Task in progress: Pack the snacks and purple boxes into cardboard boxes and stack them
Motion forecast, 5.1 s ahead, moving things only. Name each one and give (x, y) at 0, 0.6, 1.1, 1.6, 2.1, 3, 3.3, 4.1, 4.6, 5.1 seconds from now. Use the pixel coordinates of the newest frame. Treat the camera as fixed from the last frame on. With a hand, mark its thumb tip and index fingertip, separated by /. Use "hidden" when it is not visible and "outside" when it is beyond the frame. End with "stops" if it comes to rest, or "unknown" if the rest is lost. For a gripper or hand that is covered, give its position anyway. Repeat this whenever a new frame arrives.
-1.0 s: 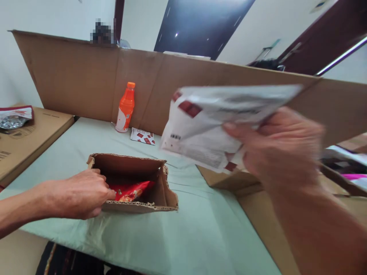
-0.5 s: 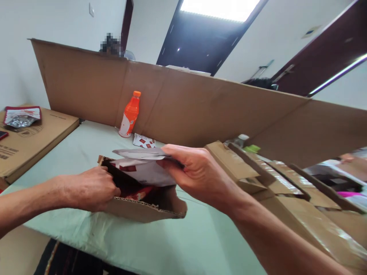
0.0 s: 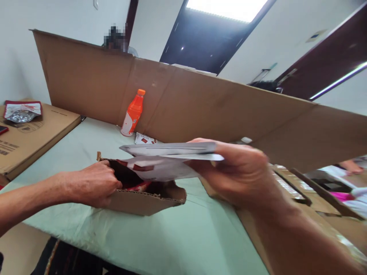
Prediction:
white snack packets with red squares: (163, 159) (174, 137) (136, 157) (133, 165) (131, 174) hidden hidden hidden hidden hidden
small brown cardboard box: (140, 194) (143, 189) (136, 184) (138, 187) (129, 183) (129, 180) (128, 186) (141, 181) (265, 213) (238, 208)
left hand: (110, 190)/(128, 195) (108, 194)/(108, 199) (109, 191)/(110, 196) (115, 193)/(112, 193) (99, 191)/(102, 167) (105, 175)/(105, 156) (102, 178)/(110, 165) (119, 168)/(124, 156) (131, 204)/(139, 197) (133, 206)/(139, 200)
right hand: (180, 156)/(173, 164) (204, 134)/(199, 132) (148, 153)/(141, 159) (134, 184)/(129, 186) (182, 182)/(165, 176) (159, 174)/(165, 153) (151, 202)/(146, 172) (162, 208)/(164, 181) (275, 233)/(301, 229) (258, 234)/(276, 221)

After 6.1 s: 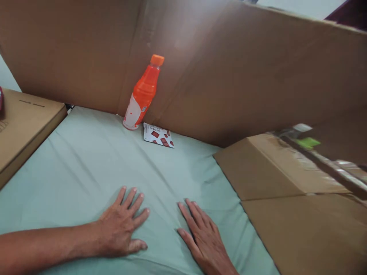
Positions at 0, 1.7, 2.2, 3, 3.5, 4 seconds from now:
left hand: (148, 249)/(149, 211) (128, 197)/(126, 178) outside (182, 240)/(182, 213) outside outside

